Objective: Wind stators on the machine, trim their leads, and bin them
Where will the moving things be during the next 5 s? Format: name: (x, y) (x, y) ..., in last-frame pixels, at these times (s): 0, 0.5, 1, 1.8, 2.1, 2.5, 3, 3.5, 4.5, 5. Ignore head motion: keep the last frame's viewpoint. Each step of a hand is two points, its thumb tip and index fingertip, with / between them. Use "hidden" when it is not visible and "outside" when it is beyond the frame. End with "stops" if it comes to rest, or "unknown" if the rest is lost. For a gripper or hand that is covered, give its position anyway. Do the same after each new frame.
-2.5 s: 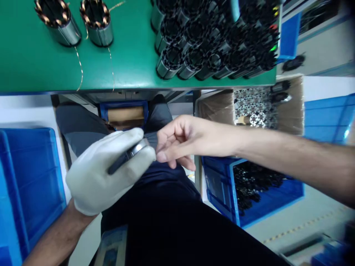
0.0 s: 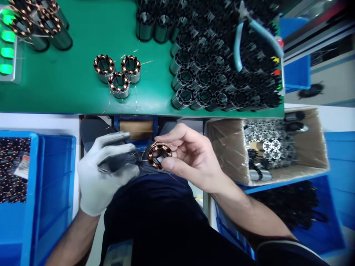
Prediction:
copper-wound stator: (159, 155) (159, 162) (160, 164) (137, 171) (137, 164) (136, 170) (139, 166) (152, 174) (157, 177) (150, 168)
left hand: (141, 159)/(138, 146) (144, 159)/(142, 154) (135, 150)/(132, 155) (145, 167)/(135, 152) (144, 160)/(133, 145) (154, 162)/(142, 158) (151, 159)/(148, 157) (159, 175)/(164, 167) (157, 179)/(164, 171) (151, 172)/(163, 173)
right hand: (156, 168)/(157, 146) (159, 171)/(153, 139) (162, 171)/(156, 138) (177, 143)/(175, 145) (148, 171)/(152, 169) (139, 183)/(141, 151) (151, 172)/(154, 171) (168, 186)/(171, 184) (174, 188)/(178, 190) (172, 187)/(179, 183)

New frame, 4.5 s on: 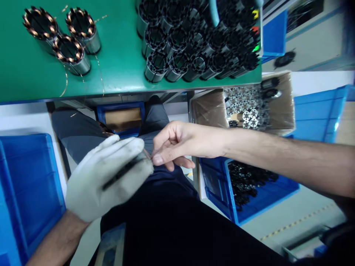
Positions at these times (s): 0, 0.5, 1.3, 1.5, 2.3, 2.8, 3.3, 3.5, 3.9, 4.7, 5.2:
copper-wound stator: (136, 161) (126, 153) (12, 50) stops
copper-wound stator: outside outside outside outside (124, 141) (139, 129) (141, 142) (133, 144) (137, 145) (116, 164) (110, 151)
left hand: (136, 163)/(143, 154) (130, 157)/(140, 155) outside outside unknown
right hand: (150, 168)/(158, 170) (147, 168)/(159, 163) (130, 178)/(121, 185) unknown

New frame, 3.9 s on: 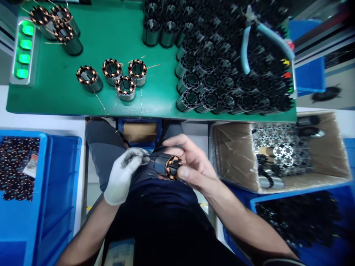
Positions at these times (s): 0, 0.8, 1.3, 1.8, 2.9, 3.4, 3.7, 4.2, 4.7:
copper-wound stator: (168, 166) (144, 179) (142, 167) (148, 174) (153, 186) (154, 179) (159, 189) (154, 174) (94, 125)
left hand: (141, 155)/(139, 159) (160, 172)/(151, 160) (160, 163)/(144, 151) (150, 164)/(149, 159) (158, 180)/(166, 170) (160, 180)/(162, 164) (164, 185)/(173, 180) (156, 176)/(166, 176) (108, 127)/(106, 124)
right hand: (171, 173)/(162, 144) (170, 152)/(171, 156) (154, 167)/(159, 170) (147, 170)/(150, 163) (174, 180)/(173, 183) (169, 198)/(205, 199) (175, 193)/(183, 196) (177, 185)/(179, 185) (170, 166)/(172, 168)

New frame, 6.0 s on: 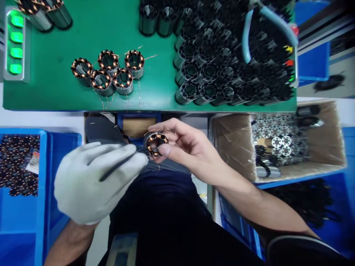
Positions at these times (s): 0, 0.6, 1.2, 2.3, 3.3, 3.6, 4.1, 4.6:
copper-wound stator: (156, 144) (168, 152) (169, 173) (161, 168) (141, 161) (147, 165) (156, 163) (154, 175)
left hand: (136, 170)/(141, 161) (154, 156)/(152, 146) (167, 174)/(163, 167) (163, 167)/(167, 147) (162, 154)/(145, 145) (151, 156)/(153, 149) (164, 167)/(149, 147) (160, 172)/(167, 166)
right hand: (154, 151)/(148, 133) (168, 158)/(164, 124) (168, 179)/(150, 139) (162, 170)/(164, 160) (151, 167)/(149, 150) (148, 157)/(151, 153) (165, 161)/(175, 166) (177, 168)/(174, 166)

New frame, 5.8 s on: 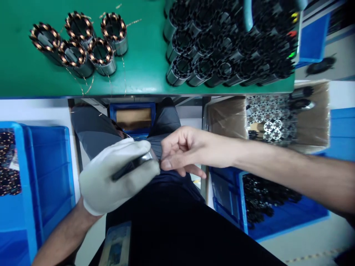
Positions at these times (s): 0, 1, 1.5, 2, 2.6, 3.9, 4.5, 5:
copper-wound stator: (141, 160) (22, 48) stops
copper-wound stator: hidden outside (118, 142) (150, 126) (152, 132) (158, 145) (136, 161) (132, 149)
left hand: (147, 164)/(154, 161) outside (128, 142)/(76, 62) unknown
right hand: (159, 173)/(170, 171) (159, 181)/(156, 186) (138, 156)/(123, 102) (152, 128)/(141, 111) (150, 144)/(148, 107) (157, 156)/(151, 113) (161, 129)/(164, 133) (146, 155)/(150, 150)

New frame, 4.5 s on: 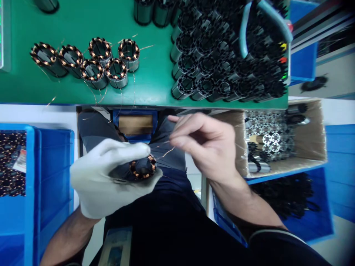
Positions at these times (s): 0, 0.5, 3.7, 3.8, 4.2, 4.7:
copper-wound stator: (142, 167) (139, 155) hidden (152, 161) (51, 120) (54, 87)
left hand: (153, 164)/(146, 145) (153, 158)/(140, 137) unknown
right hand: (168, 139)/(170, 142) (153, 162)/(156, 157) (177, 177)/(177, 176) (172, 175)/(188, 178) (182, 161)/(175, 151) (172, 182)/(158, 184)

